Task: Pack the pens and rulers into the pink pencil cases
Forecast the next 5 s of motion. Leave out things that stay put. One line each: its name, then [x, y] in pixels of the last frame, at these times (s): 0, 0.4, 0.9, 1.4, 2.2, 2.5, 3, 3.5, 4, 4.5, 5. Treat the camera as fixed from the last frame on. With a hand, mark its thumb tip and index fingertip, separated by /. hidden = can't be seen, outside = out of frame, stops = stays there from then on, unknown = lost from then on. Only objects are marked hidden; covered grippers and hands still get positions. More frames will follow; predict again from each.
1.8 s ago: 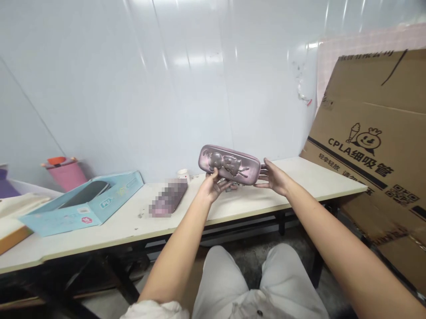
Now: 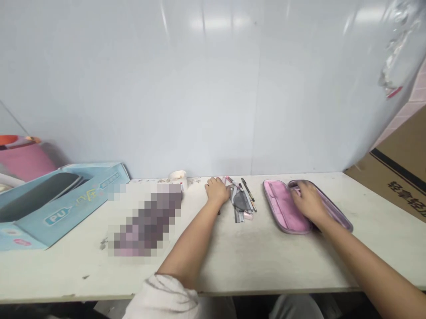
thick pink marker: hidden [233, 188] [223, 203] [208, 202] [214, 193] [220, 197] [217, 198] [213, 192] [224, 199] [225, 198] [211, 202]
left hand: [229, 186]/[224, 182] [232, 181]/[235, 193] [222, 184]/[226, 194] [202, 183]/[205, 190] [214, 194]/[216, 191] [219, 200]/[223, 196] [218, 196]/[216, 199] [215, 192]/[217, 194] [226, 201]/[227, 203] [227, 201]/[228, 203] [216, 188]/[220, 197]
right hand: [293, 190]/[288, 186] [235, 176]/[234, 176] [219, 185]/[216, 183] [225, 198]/[225, 195] [231, 196]/[233, 192] [238, 203]/[234, 200] [222, 185]/[223, 196] [221, 197]/[221, 192] [228, 189]/[230, 186] [225, 192]/[228, 191] [224, 194]/[218, 190]

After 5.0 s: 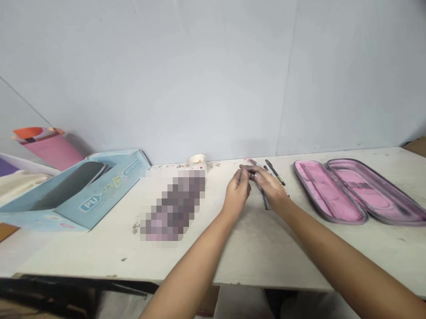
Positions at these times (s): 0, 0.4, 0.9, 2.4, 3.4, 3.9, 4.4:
thick pink marker: [235, 184] [222, 188] [223, 188] [379, 187] stops
black pen: hidden hidden hidden hidden [268, 177] [311, 173] [415, 185]
clear grey protractor: hidden [270, 185] [270, 185] hidden [240, 185] [242, 183] [242, 183]
clear set square and ruler: [261, 197] [261, 197] [261, 197] [267, 175] [260, 183] [265, 185] [265, 185]
left hand: [243, 170]/[247, 180] [213, 169]/[221, 175] [212, 172]/[220, 178] [286, 187]/[283, 176] [265, 200]/[266, 190] [315, 169]/[313, 173] [409, 207]/[385, 186]
right hand: [253, 177]/[244, 173] [245, 184]/[235, 201] [246, 181]/[235, 199] [314, 189]/[311, 186] [273, 185]/[278, 182] [321, 186]/[318, 180] [415, 193]/[416, 189]

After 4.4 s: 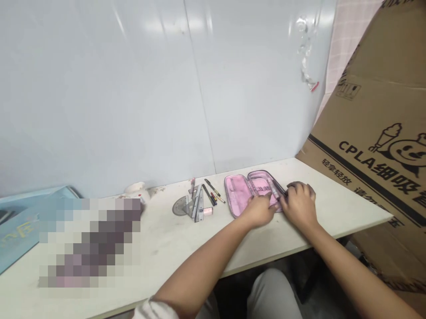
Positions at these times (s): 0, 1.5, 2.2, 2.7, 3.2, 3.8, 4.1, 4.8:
slim white and pink pen: [192, 188] [192, 188] [197, 206] [192, 197] [196, 199] [201, 205] stops
black pen: [280, 190] [269, 205] stops
left hand: [278, 205]/[272, 193] [181, 201]/[186, 196] [196, 203]/[198, 207] [184, 196]/[184, 193] [187, 198]/[188, 198] [188, 197]/[187, 200] [192, 201]/[189, 200] [195, 204]/[192, 202]
right hand: [282, 195]/[285, 192] [189, 196]/[196, 192] [200, 196]/[203, 186] [204, 195]/[204, 202] [206, 195]/[208, 196] [212, 201]/[216, 199] [221, 197]/[226, 196] [217, 205]/[222, 202]

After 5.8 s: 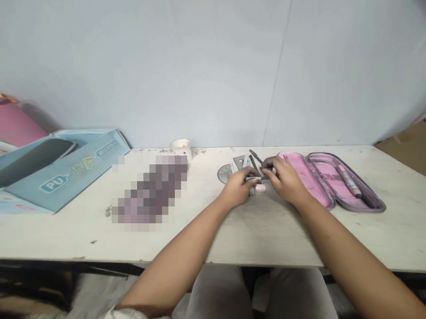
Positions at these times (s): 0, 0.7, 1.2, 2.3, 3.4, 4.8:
slim white and pink pen: [255, 178] [255, 176] [247, 166] [261, 168] [263, 168] [244, 162]
left hand: [255, 180]/[259, 178] [256, 180]/[260, 177] [246, 172]/[247, 168] [252, 177]/[255, 172] [251, 178]/[255, 170] [248, 162]/[254, 166]
right hand: [265, 170]/[262, 168] [265, 164]/[269, 179] [260, 171]/[264, 171] [272, 159]/[270, 163] [272, 165]/[271, 166] [266, 166]/[269, 168]

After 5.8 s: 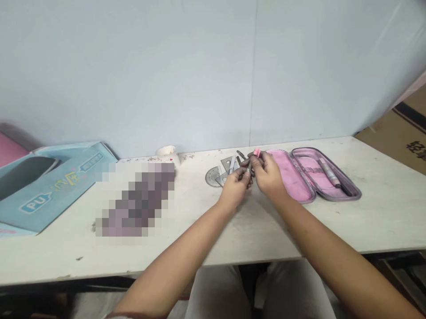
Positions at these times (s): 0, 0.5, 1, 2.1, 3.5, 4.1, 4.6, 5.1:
slim white and pink pen: [252, 163] [329, 153] hidden [319, 173] stops
red pencil: hidden [252, 168] hidden hidden [242, 170] [248, 173] [259, 168] [260, 169]
small pink sharpener: [245, 188] [245, 188] [245, 188] [245, 188] [245, 188] [245, 188] [245, 188] [235, 169]
left hand: [254, 170]/[255, 175] [325, 174]/[325, 165] [274, 171]/[274, 169] [269, 161]/[269, 171] [228, 171]/[232, 167] [240, 170]/[241, 179] [242, 173]/[242, 177] [237, 168]/[239, 163]
right hand: [251, 157]/[249, 158] [324, 156]/[323, 160] [316, 165]/[321, 165] [277, 176]/[277, 174] [248, 173]/[250, 169] [257, 178]/[255, 175] [261, 172]/[259, 170] [263, 172]/[261, 169]

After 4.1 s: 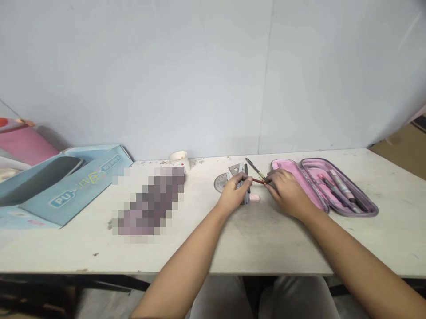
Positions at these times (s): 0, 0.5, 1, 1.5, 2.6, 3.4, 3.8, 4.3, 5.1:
red pencil: [258, 181] [269, 176] [271, 177] [265, 181] [260, 182] [269, 183] [306, 175] [348, 180] [321, 191]
small pink sharpener: [254, 198] [254, 198] [245, 177] [249, 180] [249, 180] [249, 178] [293, 176] [333, 179] [177, 158]
left hand: [251, 178]/[251, 186] [252, 181]/[251, 184] [247, 175]/[249, 171] [252, 180]/[248, 177] [255, 183]/[253, 177] [256, 181]/[251, 176] [300, 180]/[290, 171] [343, 183]/[326, 173] [183, 159]/[182, 157]
right hand: [267, 186]/[265, 183] [271, 180]/[269, 178] [273, 181]/[272, 177] [269, 184]/[268, 183] [258, 178]/[262, 192] [269, 182]/[269, 192] [301, 182]/[295, 178] [343, 183]/[333, 163] [211, 164]/[210, 163]

